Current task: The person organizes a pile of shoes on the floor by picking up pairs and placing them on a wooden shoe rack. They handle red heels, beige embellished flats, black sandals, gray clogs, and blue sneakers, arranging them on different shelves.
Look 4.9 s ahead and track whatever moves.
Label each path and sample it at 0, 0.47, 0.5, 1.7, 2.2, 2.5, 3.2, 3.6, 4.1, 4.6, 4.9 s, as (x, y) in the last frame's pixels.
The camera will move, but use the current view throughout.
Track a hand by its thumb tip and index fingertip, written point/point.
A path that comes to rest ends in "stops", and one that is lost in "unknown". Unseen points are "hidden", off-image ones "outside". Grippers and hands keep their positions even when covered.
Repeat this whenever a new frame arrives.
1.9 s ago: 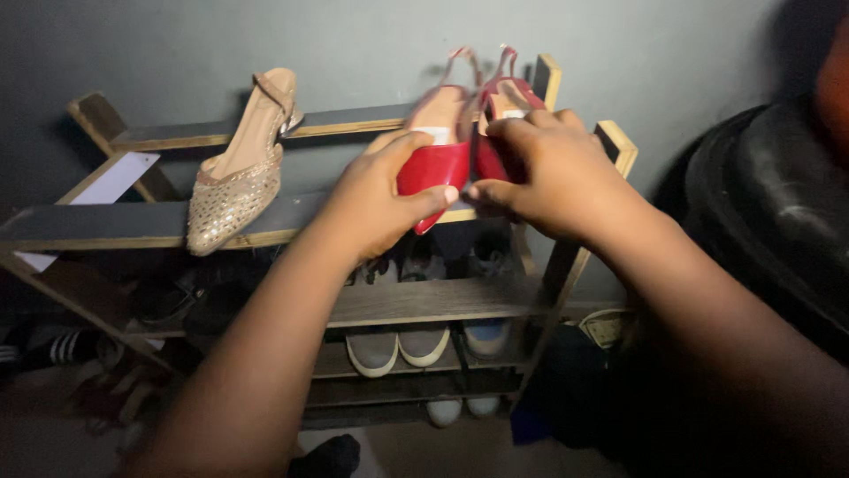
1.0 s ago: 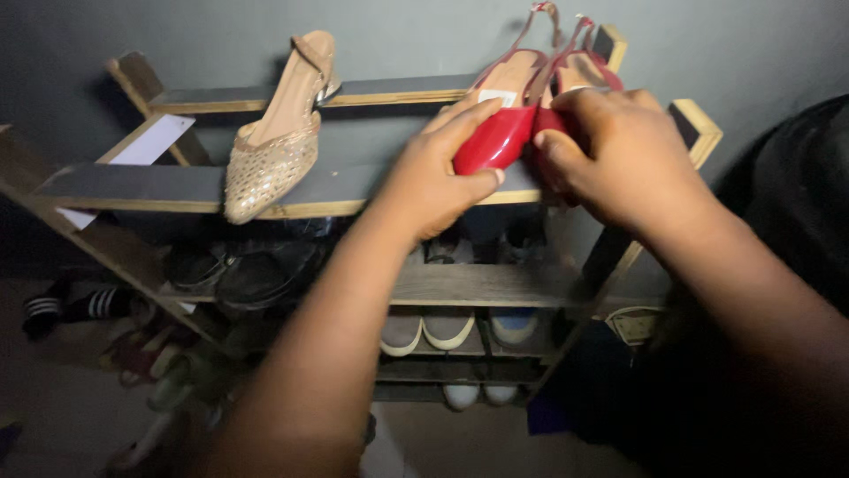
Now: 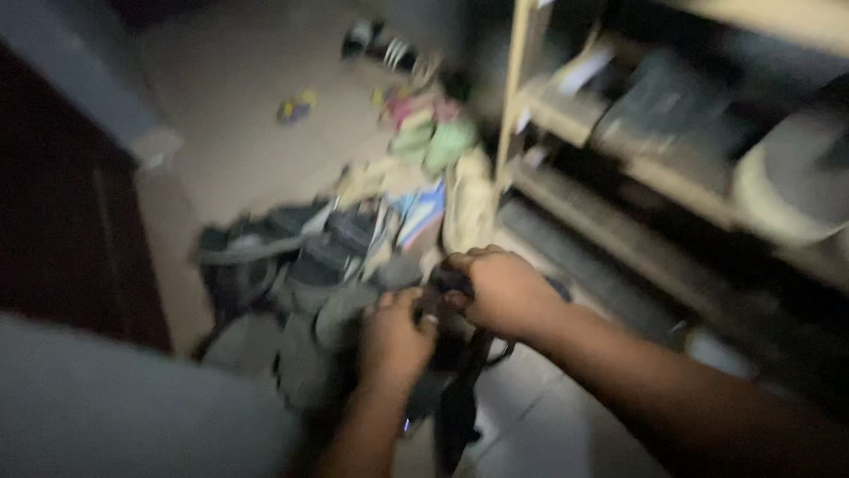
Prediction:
gray cork-soled sandal: (431, 312) (400, 346) (401, 346) (387, 339) (446, 136) (569, 28) outside (631, 3) outside (614, 3) outside
gray cork-soled sandal: (663, 113) (663, 113) (663, 113) (663, 113) (663, 113) (663, 113) (692, 77) (695, 72) (681, 44) (651, 30) (658, 22)
left hand: (427, 318)/(414, 286) (422, 359)/(415, 340) (423, 361)/(418, 347) (370, 340)/(354, 319) (379, 119)/(373, 115) (489, 12)/(493, 22) (593, 10)/outside (606, 11)/outside (589, 44)/(609, 24) (582, 51)/(589, 24) (580, 49)/(585, 23)
right hand: (451, 308)/(450, 272) (449, 374)/(433, 324) (447, 376)/(434, 328) (429, 356)/(426, 317) (535, 98)/(537, 80) outside (679, 13)/(718, 33) (676, 20)/(750, 40) (712, 5)/outside (630, 54)/outside (639, 45)/outside

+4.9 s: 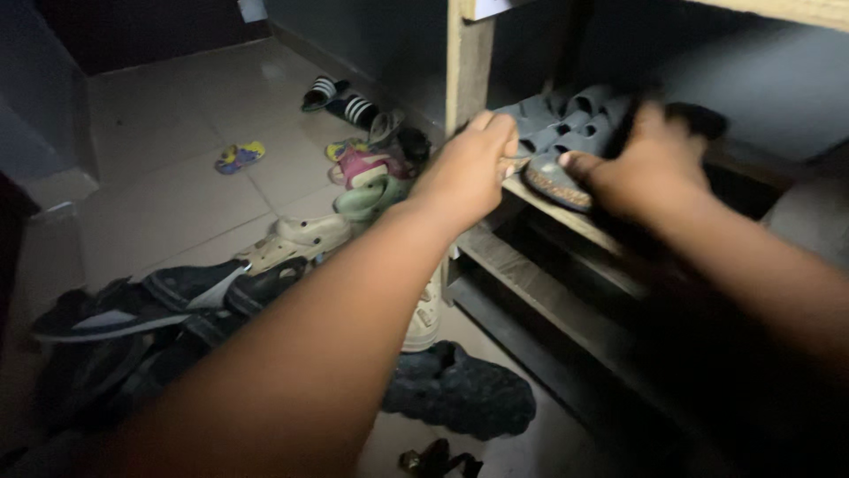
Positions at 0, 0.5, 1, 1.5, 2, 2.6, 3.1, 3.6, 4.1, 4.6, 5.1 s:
gray cork-soled sandal: (581, 146) (567, 156) stops
black sparkly slingback heel: (318, 437) (318, 437) (318, 437) (321, 457) outside (233, 419) hidden hidden outside outside outside
black sparkly slingback heel: (440, 461) (440, 461) (440, 461) outside outside (383, 427) hidden hidden outside outside outside
left hand: (506, 168)/(507, 146) (408, 229)/(426, 190) (285, 477)/(290, 466) outside outside (323, 332)/(298, 337) unknown
right hand: (566, 166)/(653, 97) (526, 198)/(567, 116) outside/(413, 451) outside/(375, 463) outside (357, 420)/(380, 378) unknown

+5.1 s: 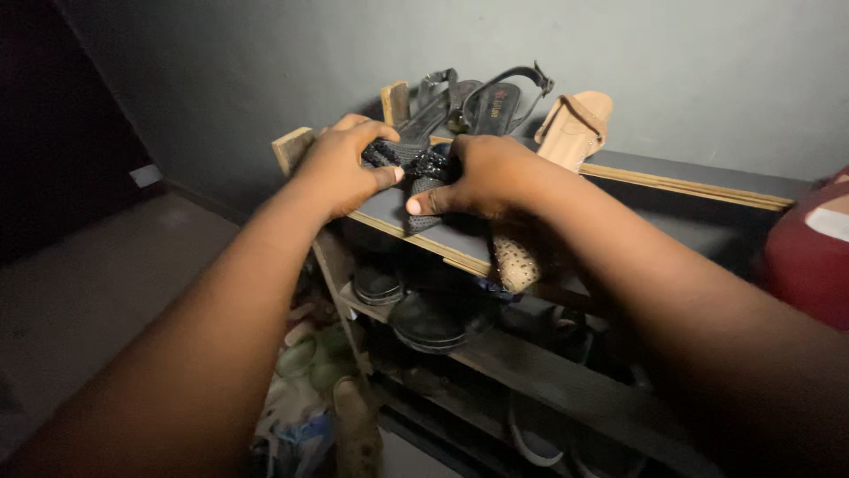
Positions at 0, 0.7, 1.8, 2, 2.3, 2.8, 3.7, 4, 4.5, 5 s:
black sparkly slingback heel: (405, 139) (402, 128) hidden hidden hidden hidden hidden hidden (400, 90) (400, 90)
black sparkly slingback heel: (458, 153) (439, 143) (389, 183) hidden hidden hidden hidden hidden (468, 102) (468, 102)
beige embellished slingback shoe: outside outside outside outside outside outside outside (220, 473) (183, 271) outside
left hand: (397, 177)/(395, 139) (379, 154)/(395, 134) (334, 233)/(336, 199) (284, 385)/(273, 349) outside outside outside outside/(195, 477) (132, 286)/(171, 235) outside
right hand: (412, 218)/(462, 165) (371, 199)/(441, 170) (387, 202)/(410, 165) unknown

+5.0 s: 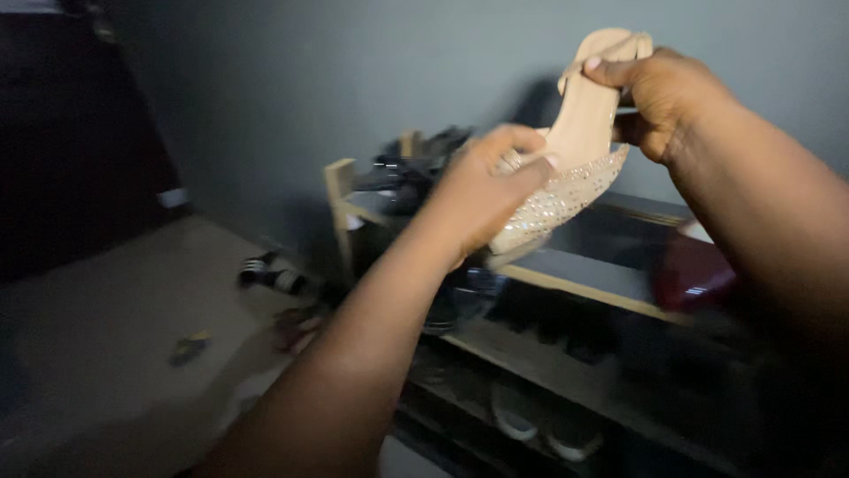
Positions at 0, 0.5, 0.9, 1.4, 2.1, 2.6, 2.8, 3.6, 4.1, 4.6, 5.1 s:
beige embellished slingback shoe: (524, 205) (524, 205) (524, 205) (576, 202) (545, 206) (478, 240) hidden hidden hidden hidden hidden
beige embellished slingback shoe: (570, 153) (639, 225) (640, 228) (626, 237) (597, 248) hidden hidden hidden hidden hidden hidden
black bubble-textured clog: outside outside outside outside outside outside outside (381, 464) (383, 473) outside outside
left hand: (553, 170)/(542, 147) (642, 283)/(615, 234) (663, 268)/(620, 225) (567, 229)/(572, 208) (515, 219)/(531, 193) (323, 339)/(328, 315) (305, 415)/(303, 390) outside/(347, 447) outside/(338, 447) outside outside
right hand: (587, 63)/(586, 62) (640, 168)/(641, 174) (632, 203)/(674, 131) (599, 253)/(604, 240) (545, 224)/(555, 177) (322, 357)/(315, 326) (321, 421)/(314, 391) outside/(382, 432) outside/(385, 433) outside/(391, 473) outside

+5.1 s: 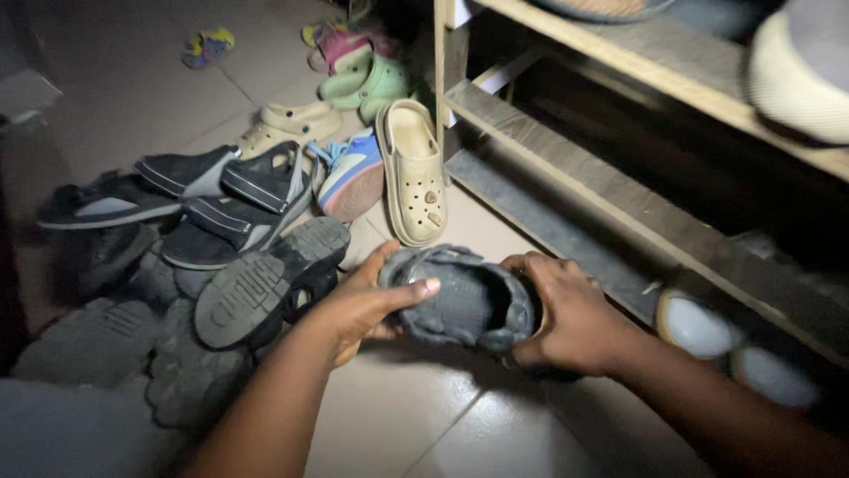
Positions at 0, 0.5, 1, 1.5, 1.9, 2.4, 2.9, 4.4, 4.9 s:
black bubble-textured clog: (478, 308) (708, 286) (765, 330) (782, 325) (772, 327) (771, 325) (790, 317) hidden hidden
black strapped sandal with blue labels: (272, 281) (272, 281) (272, 281) (272, 281) (272, 281) (272, 281) (272, 281) (308, 266) (310, 278)
left hand: (430, 279)/(390, 248) (736, 298)/(653, 255) (848, 347)/(738, 257) (826, 355)/(773, 271) (843, 394)/(836, 275) (834, 382)/(836, 276) outside (304, 342)/(300, 279) (301, 309)/(276, 264)
right hand: (509, 363)/(501, 269) (717, 309)/(816, 269) (797, 314)/outside outside (839, 281)/(842, 315) (808, 265)/(839, 286) (834, 286)/(826, 276) (394, 291)/(398, 228) (357, 314)/(357, 260)

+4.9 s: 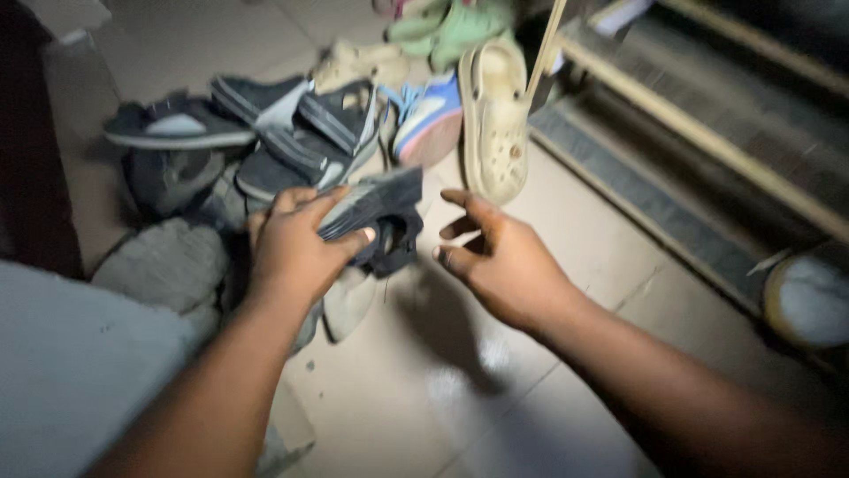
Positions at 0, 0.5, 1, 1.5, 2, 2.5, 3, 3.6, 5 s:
black strapped sandal with blue labels: (358, 219) (605, 131) outside outside outside outside outside outside hidden
black bubble-textured clog: (276, 272) (276, 272) (276, 272) (276, 272) (276, 272) (276, 272) (276, 272) (276, 272) (259, 241)
left hand: (369, 244)/(345, 190) (470, 122)/(510, 155) (784, 136)/(763, 157) (828, 178)/(804, 150) (843, 178)/(823, 132) outside outside (802, 255)/(835, 199) (291, 231)/(242, 187)
right hand: (445, 254)/(446, 195) (661, 75)/(623, 105) outside outside outside outside (845, 162)/outside (831, 161)/outside (346, 268)/(373, 190)

